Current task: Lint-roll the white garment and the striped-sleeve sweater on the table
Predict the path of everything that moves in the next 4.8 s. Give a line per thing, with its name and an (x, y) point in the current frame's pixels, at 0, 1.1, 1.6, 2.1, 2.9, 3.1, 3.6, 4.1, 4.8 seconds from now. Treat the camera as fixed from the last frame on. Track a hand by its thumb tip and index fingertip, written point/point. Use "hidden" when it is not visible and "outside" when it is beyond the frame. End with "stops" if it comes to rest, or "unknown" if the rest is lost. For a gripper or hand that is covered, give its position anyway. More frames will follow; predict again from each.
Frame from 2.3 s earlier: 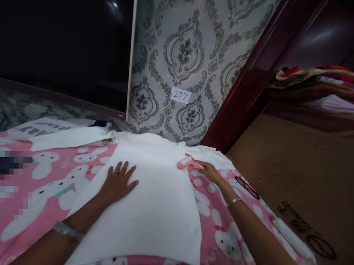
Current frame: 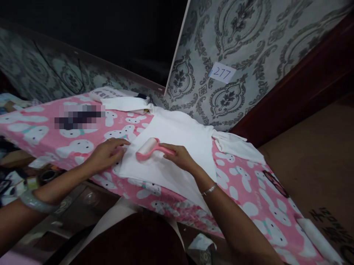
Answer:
pink lint roller: (153, 149) (142, 151) (229, 213) (170, 167) (187, 148) (190, 152) (161, 121) (163, 116) (198, 140)
left hand: (126, 150)/(130, 146) (101, 140)/(103, 140) (133, 178)/(137, 175) (118, 178)/(125, 181) (137, 149)/(140, 139) (149, 158)/(152, 144) (144, 158)/(146, 146) stops
right hand: (163, 156)/(158, 144) (155, 161)/(149, 147) (250, 231)/(238, 211) (185, 174)/(179, 162) (197, 159)/(195, 147) (200, 160)/(197, 150) (165, 127)/(164, 119) (168, 122)/(167, 115) (206, 149)/(202, 139)

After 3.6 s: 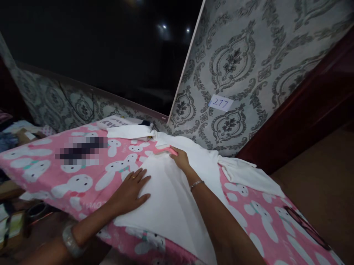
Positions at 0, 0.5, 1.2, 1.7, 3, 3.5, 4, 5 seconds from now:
pink lint roller: (166, 150) (168, 143) (205, 171) (213, 183) (277, 218) (280, 227) stops
white long-sleeved turtleneck top: (170, 184) (170, 184) (170, 184) (170, 184) (170, 184) (190, 190) (187, 168) (196, 206)
left hand: (147, 194)/(150, 178) (145, 195)/(150, 178) (145, 192)/(149, 177) (147, 191)/(149, 175) (139, 181)/(142, 172) unknown
right hand: (171, 156)/(169, 147) (173, 149)/(171, 142) (215, 181)/(210, 169) (223, 196)/(218, 181) (286, 233)/(286, 221) (237, 252)/(224, 232) (229, 180)/(223, 178) (242, 242)/(229, 236)

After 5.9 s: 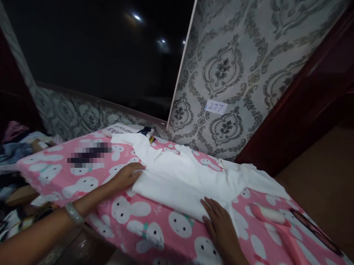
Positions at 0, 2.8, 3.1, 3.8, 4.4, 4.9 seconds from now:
pink lint roller: (279, 225) (279, 225) hidden hidden (301, 224) outside
white long-sleeved turtleneck top: (180, 184) (177, 180) (179, 180) (194, 178) (208, 183) (200, 185)
left hand: (139, 172)/(144, 169) (169, 186)/(176, 175) (169, 186)/(176, 175) (217, 172)/(212, 161) (281, 162)/(275, 161) outside
right hand: (204, 217)/(200, 201) (250, 162)/(248, 163) (256, 159)/(255, 159) (256, 180)/(251, 166) (302, 242)/(301, 226) outside

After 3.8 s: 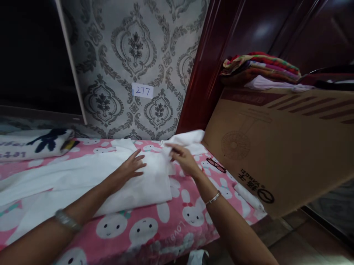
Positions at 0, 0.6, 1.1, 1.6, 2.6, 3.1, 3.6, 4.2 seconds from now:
pink lint roller: hidden (204, 172) (261, 200) (209, 179) (164, 147) (175, 149) (157, 152) (131, 157)
white long-sleeved turtleneck top: (113, 180) (127, 179) (125, 183) (117, 178) (119, 190) (133, 194) (132, 204) (120, 193)
left hand: (140, 162)/(142, 152) (186, 135)/(184, 135) (238, 179)/(236, 168) (158, 171)/(160, 165) (119, 148)/(113, 150) (131, 138)/(130, 138) (130, 137)/(128, 137) (86, 207)/(93, 189)
right hand: (174, 155)/(171, 145) (209, 183)/(209, 173) (255, 210)/(258, 206) (215, 193)/(216, 183) (164, 152)/(169, 148) (174, 155)/(181, 152) unknown

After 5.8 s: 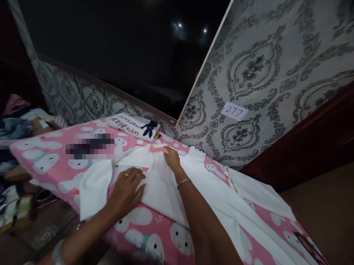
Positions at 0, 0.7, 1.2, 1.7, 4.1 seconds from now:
pink lint roller: (160, 149) (154, 150) (165, 164) (148, 147) (301, 230)
white long-sleeved turtleneck top: (171, 185) (173, 189) (174, 190) (174, 191) (183, 190)
left hand: (141, 184)/(144, 180) (89, 157)/(87, 161) unknown
right hand: (167, 153)/(165, 146) (162, 155)/(159, 148) (174, 168)/(168, 160) (155, 153)/(154, 146) (305, 250)/(304, 238)

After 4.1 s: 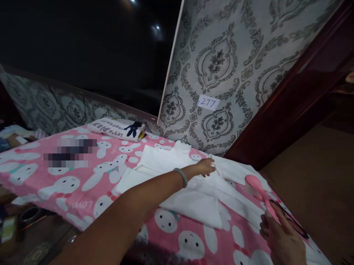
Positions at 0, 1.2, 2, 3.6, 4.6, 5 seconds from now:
pink lint roller: (262, 194) (211, 179) (212, 170) (263, 206) (250, 196) (256, 206)
white long-sleeved turtleneck top: (171, 183) (172, 174) stops
left hand: (216, 168)/(217, 163) (145, 159)/(147, 154) (141, 157)/(144, 152) unknown
right hand: (263, 208)/(266, 201) (222, 181)/(213, 172) (221, 179)/(215, 169) (270, 226)/(273, 217) (257, 212)/(255, 198) (274, 225)/(264, 206)

